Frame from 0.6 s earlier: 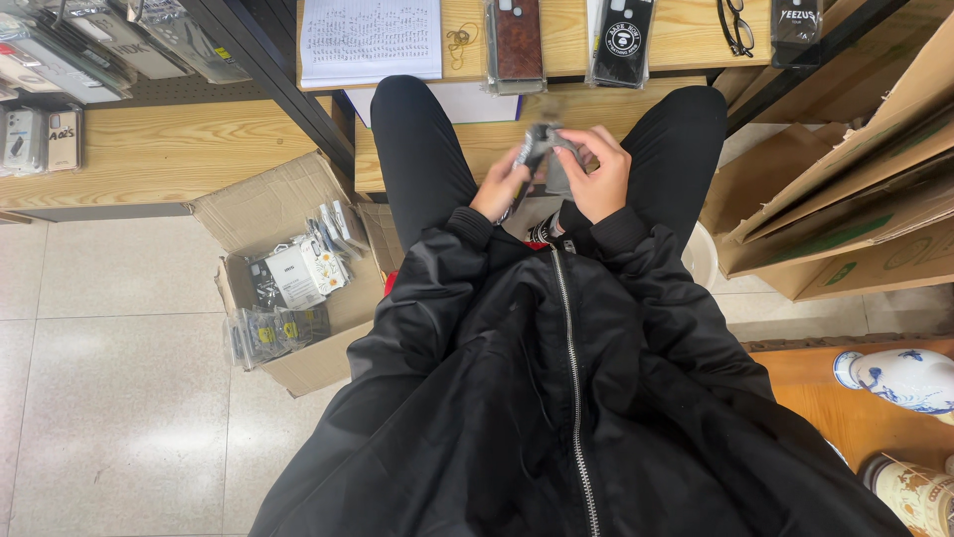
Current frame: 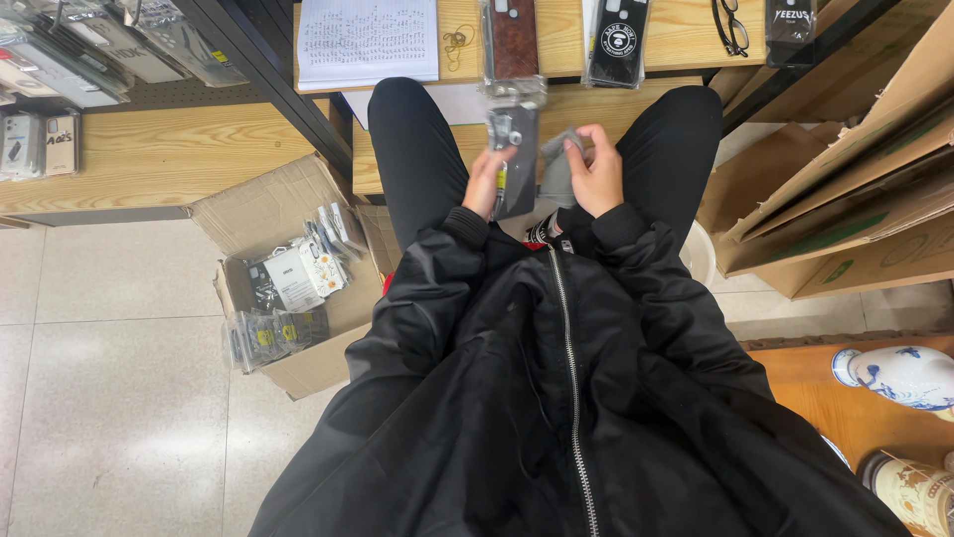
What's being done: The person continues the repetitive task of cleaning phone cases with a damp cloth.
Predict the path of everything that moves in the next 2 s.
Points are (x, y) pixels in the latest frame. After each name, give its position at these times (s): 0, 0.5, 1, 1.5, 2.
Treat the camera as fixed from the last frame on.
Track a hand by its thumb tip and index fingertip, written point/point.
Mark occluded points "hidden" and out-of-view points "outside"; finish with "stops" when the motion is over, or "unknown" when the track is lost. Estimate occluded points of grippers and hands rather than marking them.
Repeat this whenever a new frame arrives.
black phone case in clear plastic sleeve: (513, 158) (496, 138) (623, 35) stops
gray cleaning cloth: (558, 170) (559, 215) (637, 115) (621, 90) (553, 114)
left hand: (519, 140)/(509, 134) (466, 125)/(470, 123) (488, 138)/(514, 133) (496, 141)/(521, 141) (500, 141)/(524, 143)
right hand: (569, 143)/(574, 134) (526, 180)/(530, 177) (629, 48)/(654, 78) (609, 56)/(606, 55) (518, 70)/(547, 78)

